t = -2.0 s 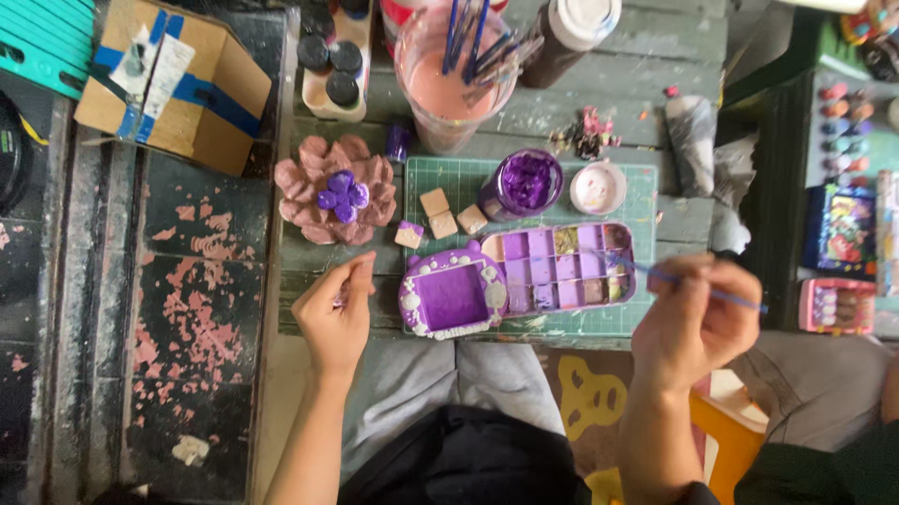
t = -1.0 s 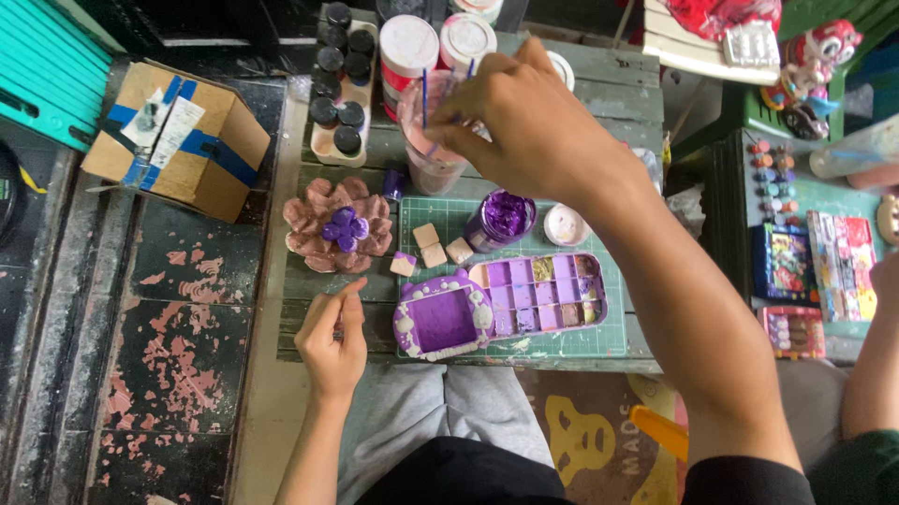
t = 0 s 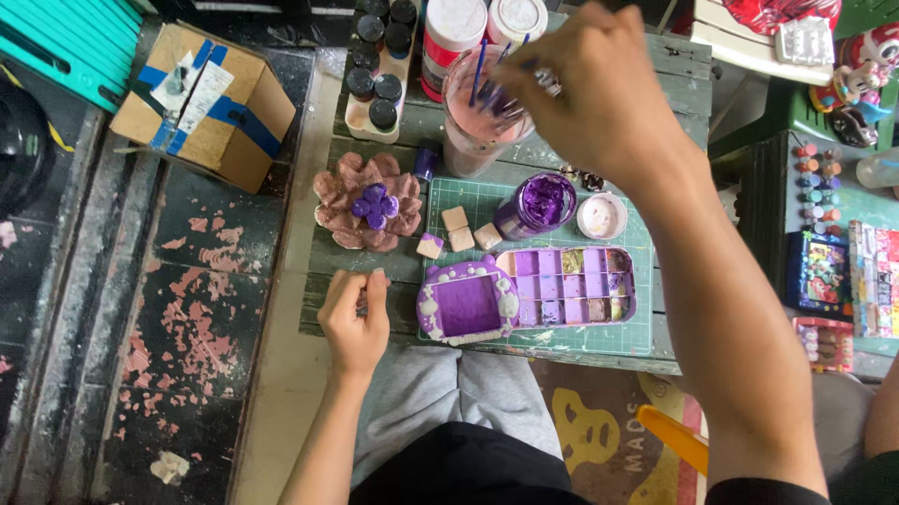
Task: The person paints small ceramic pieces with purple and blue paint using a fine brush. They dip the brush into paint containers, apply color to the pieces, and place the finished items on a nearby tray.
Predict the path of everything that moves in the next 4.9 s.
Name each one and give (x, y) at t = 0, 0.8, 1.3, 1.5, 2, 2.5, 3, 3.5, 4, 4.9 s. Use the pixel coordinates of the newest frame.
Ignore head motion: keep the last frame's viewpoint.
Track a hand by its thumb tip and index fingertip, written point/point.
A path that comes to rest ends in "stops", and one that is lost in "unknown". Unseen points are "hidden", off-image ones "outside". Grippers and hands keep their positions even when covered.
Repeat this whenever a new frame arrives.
blue-handled fine paintbrush: hidden hidden hidden hidden hidden hidden hidden (516, 117) (559, 99) (586, 152)
small white ceramic piece: (361, 306) (365, 305) hidden hidden hidden hidden hidden hidden hidden (446, 293)
left hand: (377, 272)/(378, 284) (384, 272)/(383, 281) (387, 273)/(386, 280) (389, 272)/(386, 281) (390, 270)/(385, 281) (391, 271)/(386, 282) (390, 271)/(385, 280) (391, 271)/(387, 282) (388, 267)/(383, 277) (448, 311)/(441, 276)
right hand: (503, 76)/(505, 63) (495, 75)/(499, 91) (498, 58)/(508, 61) (497, 72)/(501, 81) (502, 83)/(528, 90) (504, 70)/(507, 77) (514, 92)/(515, 108) (515, 75)/(547, 95) (565, 88)/(569, 102) (612, 169)/(609, 145)

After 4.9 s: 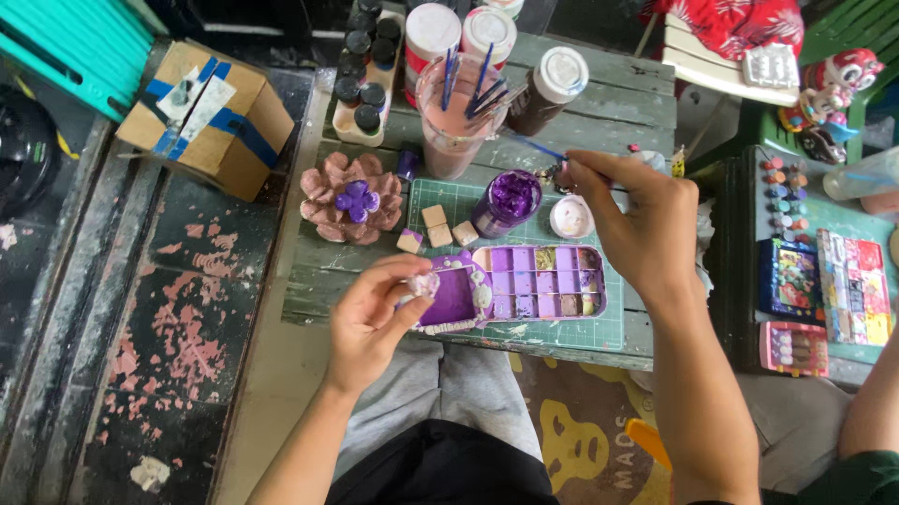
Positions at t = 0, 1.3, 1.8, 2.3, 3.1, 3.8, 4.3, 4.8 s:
blue-handled fine paintbrush: (551, 153) (499, 360) (510, 377) (511, 374) (484, 399) (470, 412) (466, 421) (469, 412)
small white ceramic piece: (423, 285) (439, 329) (400, 316) (450, 335) (429, 363) (403, 379) (383, 380) (412, 383)
left hand: (425, 302)/(418, 268) (440, 353)/(415, 292) (413, 326)/(378, 280) (453, 356)/(422, 290) (436, 377)/(412, 333) (415, 392)/(388, 352) (396, 392)/(376, 362) (418, 403)/(392, 353)
right hand: (574, 168)/(571, 147) (527, 375)/(522, 364) (536, 397)/(538, 379) (538, 391)/(532, 382) (503, 412)/(502, 410) (487, 425)/(489, 413) (487, 433)/(485, 424) (484, 427)/(483, 416)

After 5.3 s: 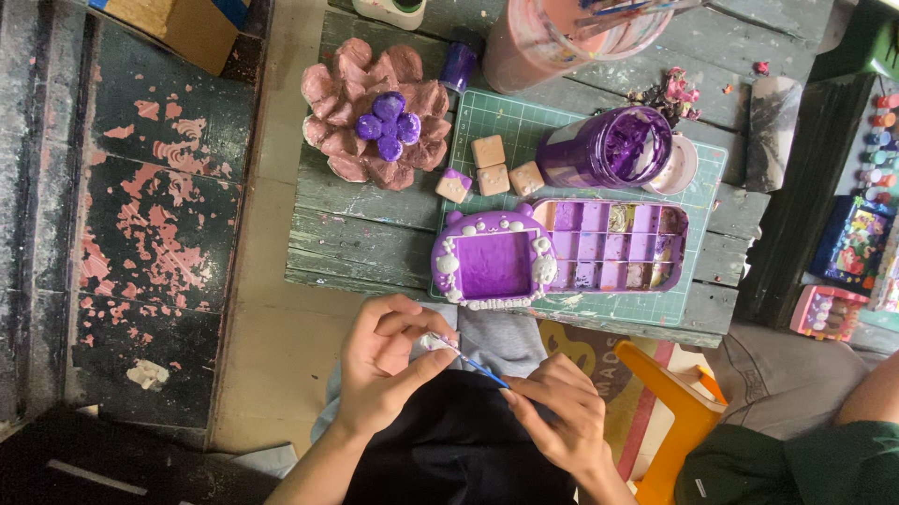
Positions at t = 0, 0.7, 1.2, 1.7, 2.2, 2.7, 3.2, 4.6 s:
blue-handled fine paintbrush: (489, 373) (799, 227) (730, 114) (708, 140) (667, 108) (649, 56) (663, 89) (734, 74)
small white ceramic piece: (433, 342) (423, 321) hidden hidden hidden hidden hidden hidden
white jar lid: (678, 164) (678, 164) (688, 170) (738, 176) (696, 175) (684, 160) (700, 168) (682, 151)
purple paint jar: (607, 149) (607, 149) (607, 149) (587, 146) (576, 152) (583, 148) (590, 147) (590, 148)
left hand: (445, 358)/(418, 307) (429, 336)/(414, 293) (478, 299)/(499, 253) (570, 189)/(557, 109) (578, 200)/(571, 110) (582, 197)/(584, 103) (601, 198)/(598, 104) (596, 192)/(591, 105)
right hand: (506, 392)/(509, 380) (681, 230)/(725, 225) (624, 170)/(701, 144) (630, 187)/(721, 98) (596, 193)/(673, 100) (577, 173)/(688, 101) (618, 188)/(677, 104) (600, 203)/(682, 102)

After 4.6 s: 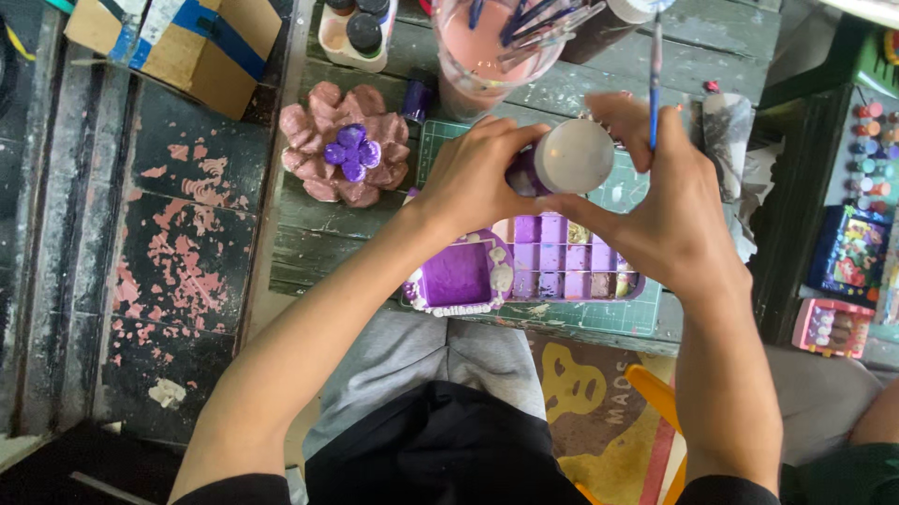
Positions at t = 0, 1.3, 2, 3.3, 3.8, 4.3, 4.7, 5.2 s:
blue-handled fine paintbrush: (655, 91) (631, 102) (648, 112) (643, 90) (661, 83) (652, 91) (644, 103) (669, 163)
left hand: (561, 207)/(549, 128) (552, 210)/(559, 127) (551, 204)/(564, 128) (564, 199)/(564, 135) (565, 204)/(564, 130) (568, 198)/(574, 125) (555, 199)/(551, 125) outside
right hand: (552, 214)/(612, 118) (545, 210)/(603, 132) (533, 180)/(629, 125) (530, 166)/(619, 116) (546, 182)/(618, 118) (539, 179)/(616, 129) (534, 183)/(596, 106) (530, 179)/(609, 166)

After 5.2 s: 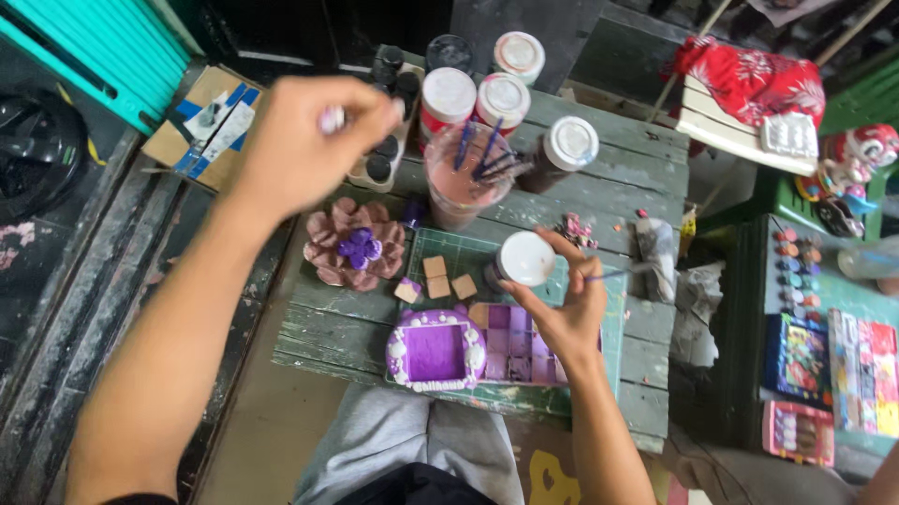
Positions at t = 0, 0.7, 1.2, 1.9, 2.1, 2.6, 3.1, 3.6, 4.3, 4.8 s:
blue-handled fine paintbrush: (612, 274) (615, 315) (623, 312) (624, 287) (688, 338) (562, 366) (581, 418) (599, 429) (566, 436) (678, 320)
small white ceramic piece: (333, 121) hidden hidden (327, 83) (345, 148) (390, 308) (434, 464) (442, 477) (455, 449) (446, 450)
white jar lid: (527, 258) (530, 277) (535, 278) (534, 261) stops
small blue paint bottle: hidden hidden hidden (382, 86) (378, 187) (468, 391) (473, 464) (476, 504) (479, 459) (461, 474)
black bottle cap: hidden hidden (381, 91) (363, 66) (362, 157) (483, 394) (485, 465) (497, 495) (500, 458) (567, 342)
left hand: (398, 115)/(394, 116) (493, 39)/(469, 27) (417, 119)/(403, 99) (384, 77)/(376, 49) (370, 178)/(384, 139) (478, 417)/(469, 381) (473, 495)/(478, 454) outside (471, 467)/(493, 454) (446, 492)/(470, 465)
right hand: (505, 281)/(567, 274) (514, 310)/(573, 304) (520, 312)/(576, 303) (519, 301)/(578, 288) (549, 307)/(614, 316) (495, 405)/(545, 404) (513, 497)/(557, 447) outside/(567, 466) (502, 486)/(560, 460) (572, 351)/(623, 355)

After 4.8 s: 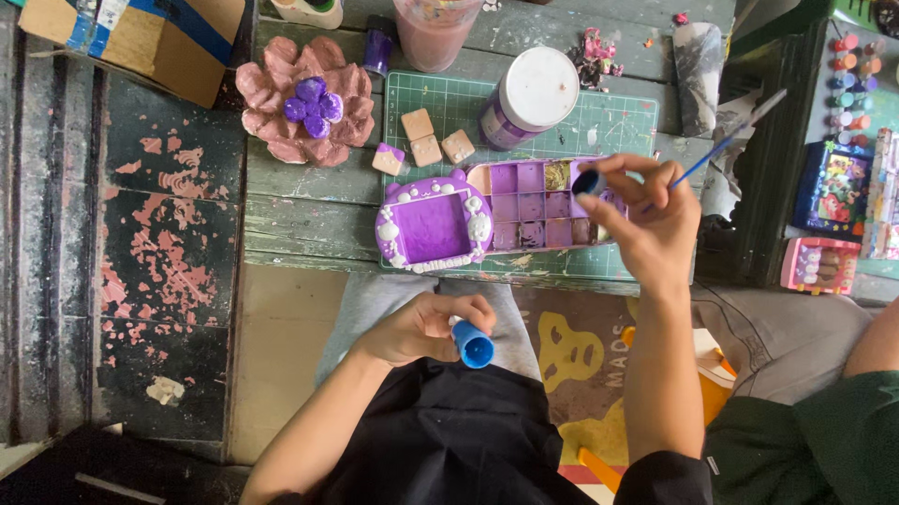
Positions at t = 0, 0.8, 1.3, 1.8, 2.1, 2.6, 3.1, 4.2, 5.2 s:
blue-handled fine paintbrush: (719, 146) (730, 100) (590, 348) (592, 370) (626, 379) (528, 401) (501, 389) (519, 390) (588, 351)
small white ceramic piece: (454, 323) (437, 323) (398, 316) (384, 315) hidden hidden hidden hidden hidden
small blue paint bottle: (472, 344) (462, 341) (431, 338) (416, 333) (409, 340) (410, 345) (411, 353) (408, 351) (404, 341)
black bottle cap: (587, 185) (574, 141) stops
left hand: (458, 362)/(481, 333) (452, 356)/(472, 331) (424, 365)/(433, 321) (409, 363)/(420, 313) (404, 371)/(410, 323) (405, 379)/(416, 328) (404, 381)/(415, 335) (403, 382)/(412, 337) (400, 370)/(404, 326)
right hand: (586, 203)/(647, 199) (703, 121)/(677, 163) (633, 359)/(647, 347) (673, 395)/(646, 363) (665, 401)/(650, 370) (565, 448)/(544, 408) (512, 412)/(511, 383) (551, 408)/(536, 385) (663, 351)/(626, 349)

